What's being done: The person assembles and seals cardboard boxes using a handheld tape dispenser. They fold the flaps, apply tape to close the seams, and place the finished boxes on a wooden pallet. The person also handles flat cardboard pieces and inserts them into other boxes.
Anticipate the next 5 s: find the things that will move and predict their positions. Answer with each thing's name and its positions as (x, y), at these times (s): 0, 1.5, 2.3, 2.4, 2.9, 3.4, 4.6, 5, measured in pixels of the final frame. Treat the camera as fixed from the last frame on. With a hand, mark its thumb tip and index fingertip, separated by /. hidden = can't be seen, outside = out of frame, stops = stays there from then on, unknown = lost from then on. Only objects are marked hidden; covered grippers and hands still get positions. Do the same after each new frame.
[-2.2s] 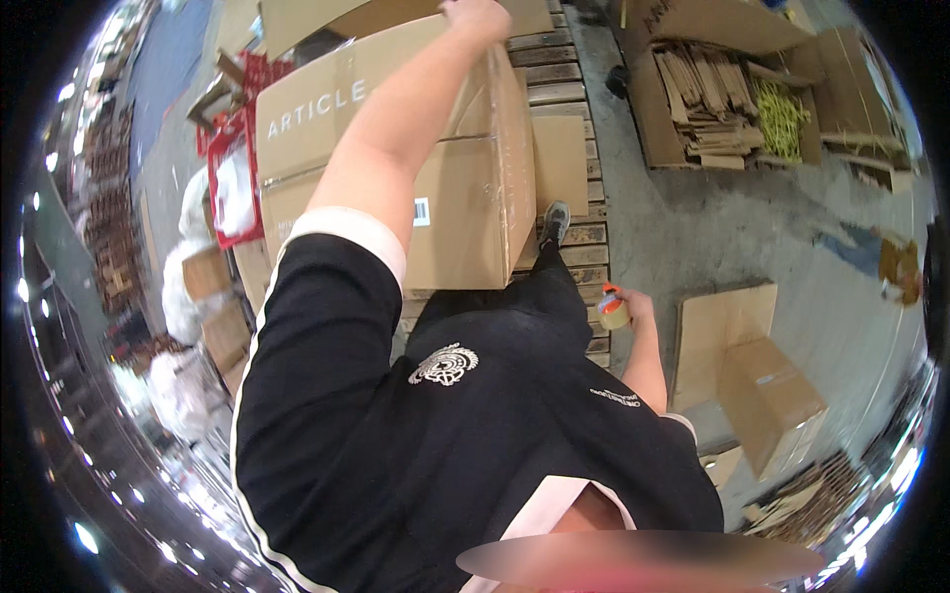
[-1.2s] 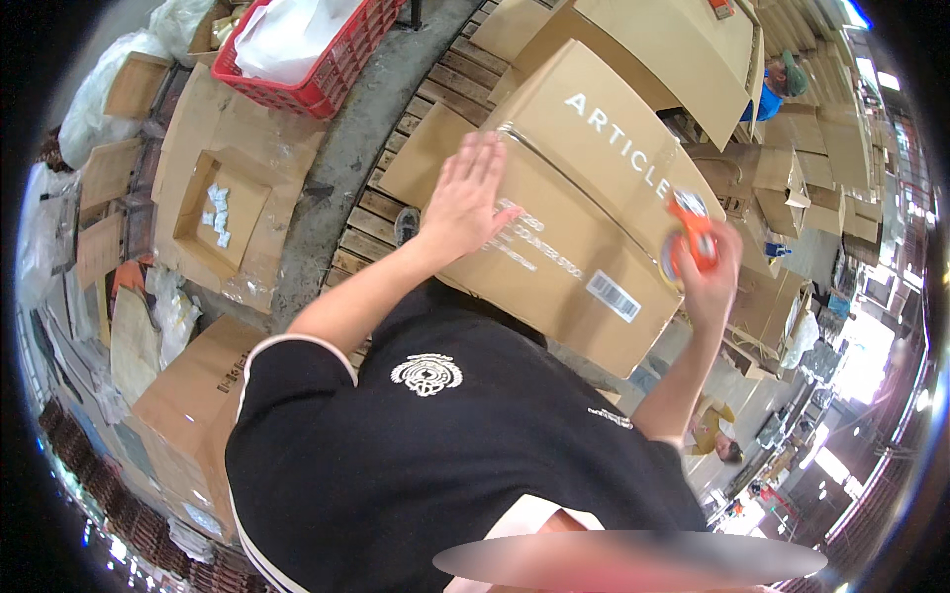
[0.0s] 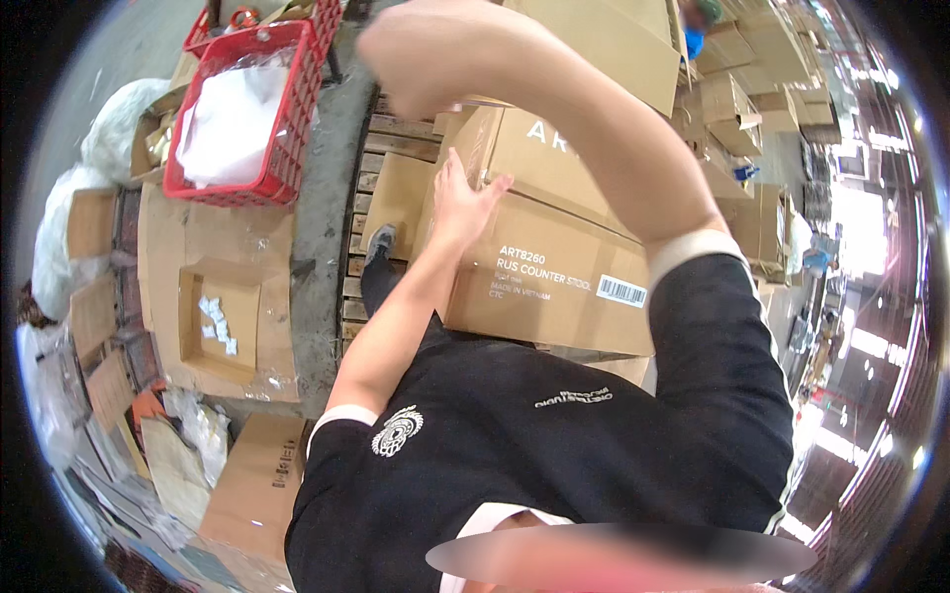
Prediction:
orange tape dispenser: hidden (570, 226) (502, 275) (502, 277) (493, 268) (475, 264) (450, 376) (461, 415)
ARTICLE cardboard box with stool: (549, 237) (549, 237) (549, 237) (549, 237) (549, 237) (563, 230) (559, 233) (565, 221)
left hand: (500, 197)/(468, 169) (563, 165)/(552, 188) (533, 69)/(528, 70) (531, 74)/(528, 74) (521, 74)/(519, 70) (555, 83)/(524, 76) (533, 62)/(502, 41) (518, 106)/(473, 81)
right hand: (442, 107)/(434, 105) (532, 251)/(559, 242) (484, 300)/(508, 287) (483, 301)/(508, 289) (476, 292)/(500, 281) (460, 289)/(485, 259) (412, 380)/(416, 368) (456, 414)/(460, 412)

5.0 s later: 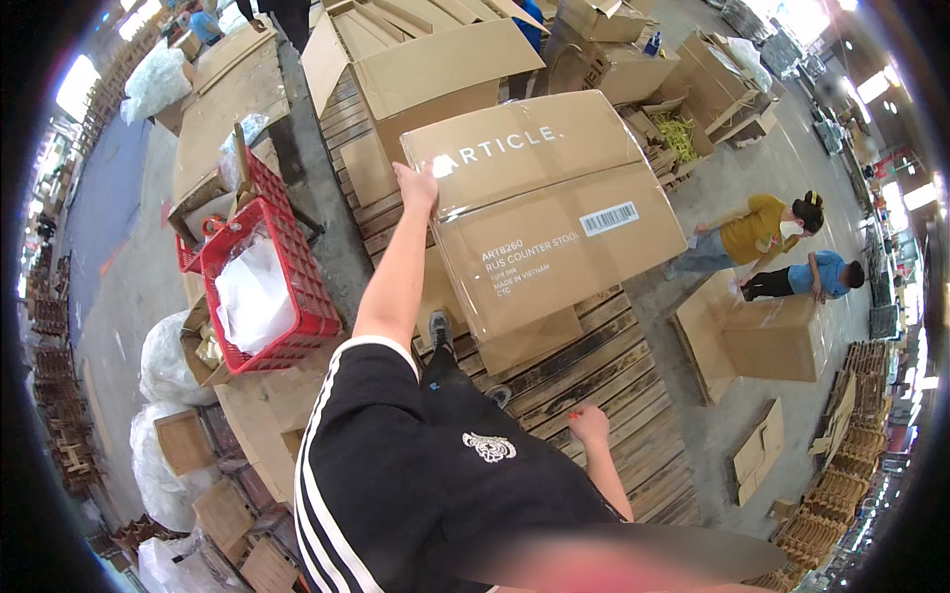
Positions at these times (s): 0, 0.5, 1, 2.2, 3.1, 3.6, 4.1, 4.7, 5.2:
orange tape dispenser: (576, 420) (586, 425) (595, 431) (595, 420) (480, 524) (593, 490) (618, 521) (610, 514) (606, 495)
ARTICLE cardboard box with stool: (537, 208) (542, 220) (548, 227) (566, 319) (596, 383) (596, 383) (600, 392) (592, 384) (585, 367)
left hand: (430, 158)/(393, 166) (509, 365)/(490, 341) (468, 246)/(420, 236) (388, 362)/(388, 355) (409, 278)/(409, 286) (500, 290)/(496, 319) (522, 303)/(512, 311) (522, 296)/(510, 306) (528, 282)/(498, 290)
right hand: (570, 421)/(574, 418) (565, 494)/(570, 488) (597, 431)/(599, 426) (600, 431)/(609, 407) (496, 516)/(492, 512) (593, 497)/(598, 494) (616, 520)/(613, 519) (607, 514)/(606, 514) (604, 495)/(602, 491)

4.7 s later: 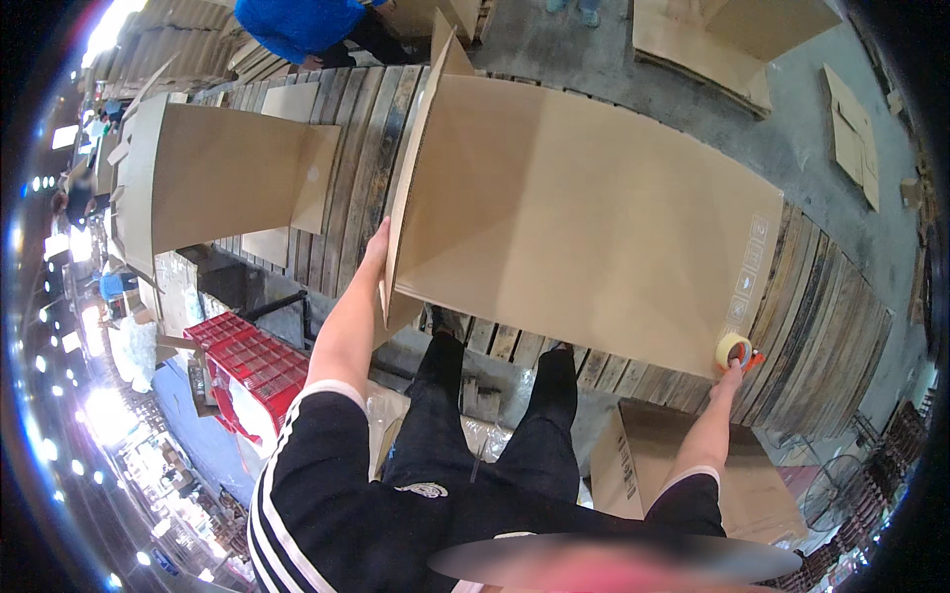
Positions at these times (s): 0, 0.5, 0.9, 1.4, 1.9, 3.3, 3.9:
orange tape dispenser: (738, 353) (711, 340) (599, 277) (613, 303) (459, 197) (420, 125) (222, 63)
ARTICLE cardboard box with stool: (572, 219) (491, 231) (355, 188) (313, 153) (287, 184) (282, 148) (265, 138)
left hand: (385, 217)/(400, 230) (252, 269)/(275, 287) (82, 336)/(114, 353) (319, 271)/(267, 274) (299, 280)/(249, 255) (218, 303)/(230, 309) (228, 215)/(251, 196)
right hand: (734, 357)/(734, 354) (707, 344)/(705, 336) (596, 277)/(593, 271) (612, 308)/(612, 300) (472, 218)/(459, 163) (401, 136)/(438, 94) (212, 91)/(235, 59)

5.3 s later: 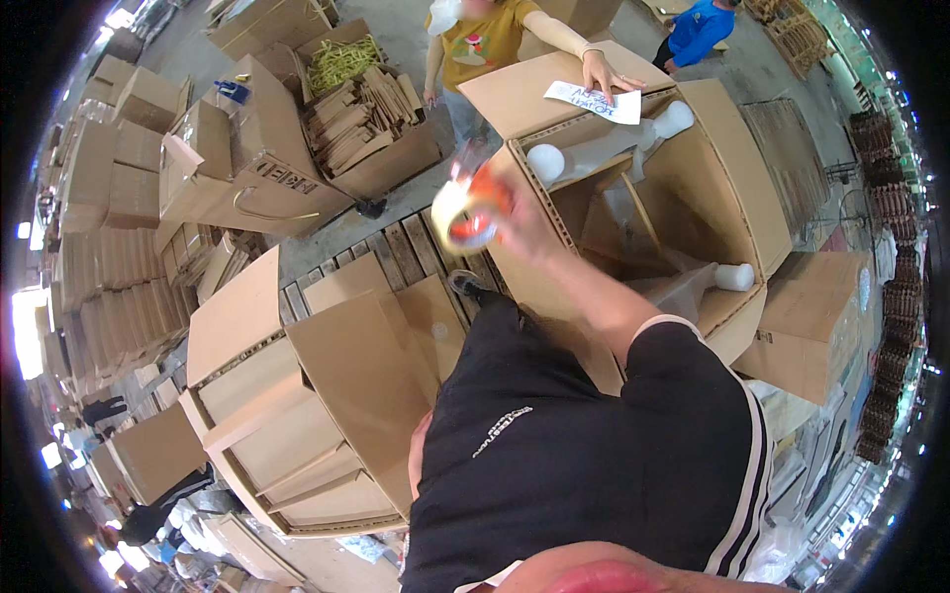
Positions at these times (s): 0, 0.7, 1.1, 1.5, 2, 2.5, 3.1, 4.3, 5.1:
orange tape dispenser: (471, 208) (635, 133) (707, 151) (793, 163) (759, 140) (454, 227) (279, 199) (364, 183) (304, 116)
white handwritten paper label: (592, 101) (581, 106) (645, 129) (710, 91) (677, 81) (454, 242) (305, 232) (235, 160) (235, 160)
left hand: (433, 417)/(438, 405) (375, 350)/(390, 349) (403, 335)/(407, 327) (549, 238)/(573, 193) (548, 236)/(573, 192) (434, 291)/(420, 261) (275, 244)/(278, 249) (294, 341)/(273, 346) (280, 302)/(268, 312)
right hand: (485, 210)/(487, 185) (642, 132)/(642, 127) (722, 156)/(712, 135) (781, 149)/(776, 117) (756, 133)/(742, 101) (443, 206)/(415, 194) (282, 198)/(273, 201) (361, 178)/(368, 179) (306, 127)/(301, 112)

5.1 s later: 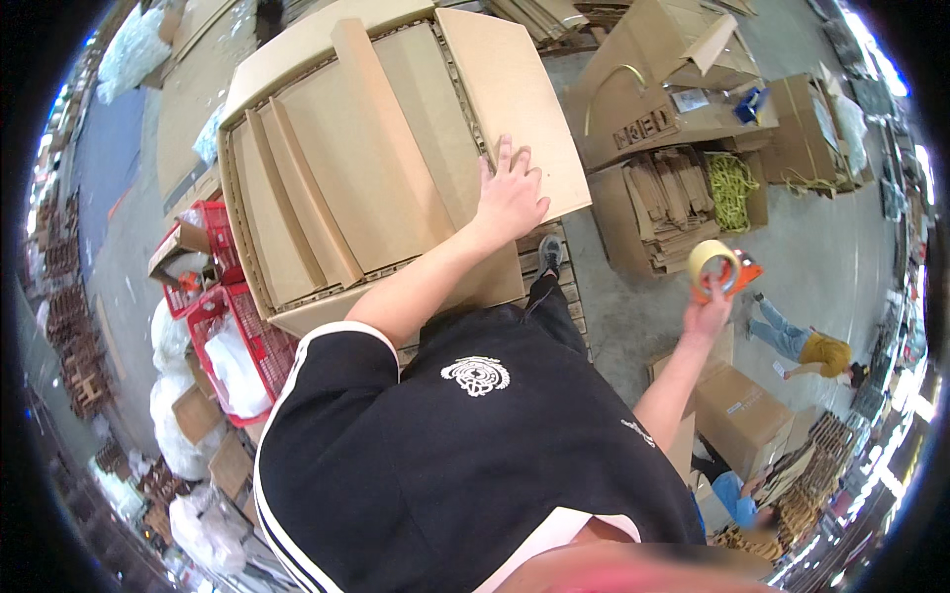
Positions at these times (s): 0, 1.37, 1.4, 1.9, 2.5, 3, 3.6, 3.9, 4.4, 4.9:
orange tape dispenser: (720, 271) (507, 266) (509, 252) (391, 162) (375, 190) (404, 152) (390, 106) stops
bunch of cardboard corner strips: (297, 196) (297, 196) (297, 196) (297, 196) (286, 193) (310, 204) (294, 218) (291, 205) (209, 201) (289, 186)
long cardboard corner strip: (393, 133) (393, 133) (393, 133) (393, 133) (393, 133) (393, 133) (317, 155) (327, 163) (215, 146) (320, 149)
left hand: (543, 197)/(532, 169) (375, 250)/(385, 230) (364, 229)/(369, 207) (319, 189)/(299, 154) (299, 203)/(284, 197) (304, 215)/(299, 197) (311, 201)/(318, 191) (330, 196)/(320, 182) (311, 210)/(293, 179) (333, 205)/(337, 197)
right hand: (709, 275)/(724, 262) (496, 268)/(489, 243) (494, 253)/(488, 228) (387, 170)/(400, 133) (381, 199)/(384, 141) (406, 146)/(395, 135) (368, 209)/(381, 157) (360, 219)/(366, 176) (329, 245)/(317, 187) (341, 246)/(372, 242)

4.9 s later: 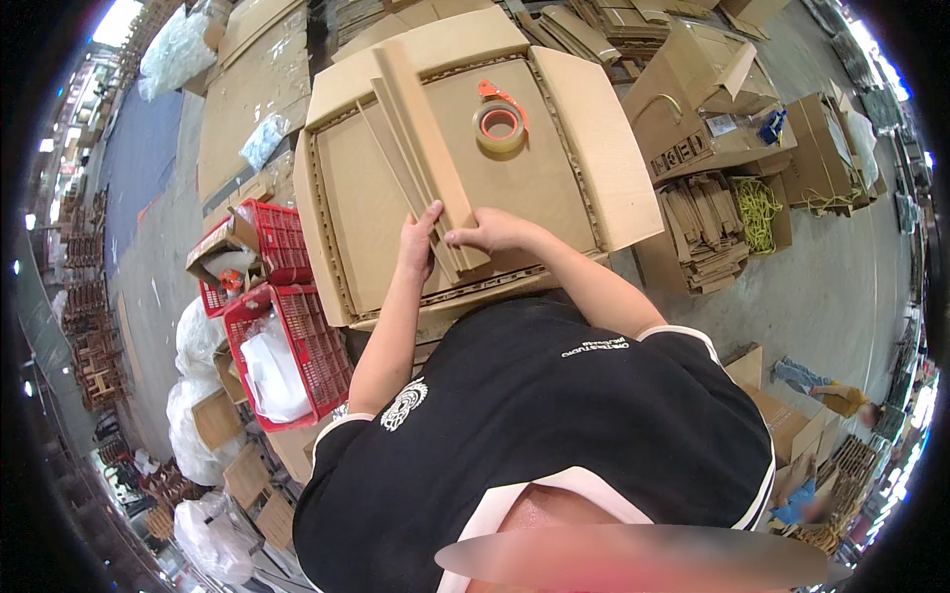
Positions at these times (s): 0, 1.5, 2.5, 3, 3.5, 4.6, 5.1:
bunch of cardboard corner strips: (410, 178) (417, 206) (423, 134) stops
long cardboard corner strip: (429, 151) (445, 169) (720, 277) (682, 261) (574, 356) (649, 252) (765, 278)
left hand: (436, 206)/(433, 201) (462, 237)/(461, 228) (540, 196)/(544, 174) (546, 177)/(557, 166) (544, 166)/(551, 159) (543, 160)/(553, 153) (570, 177)/(571, 159)
right hand: (442, 246)/(466, 246) (443, 212)/(462, 181) (740, 267)/(742, 237) (662, 285)/(671, 275) (566, 352)/(570, 360) (630, 268)/(642, 260) (735, 257)/(773, 269)

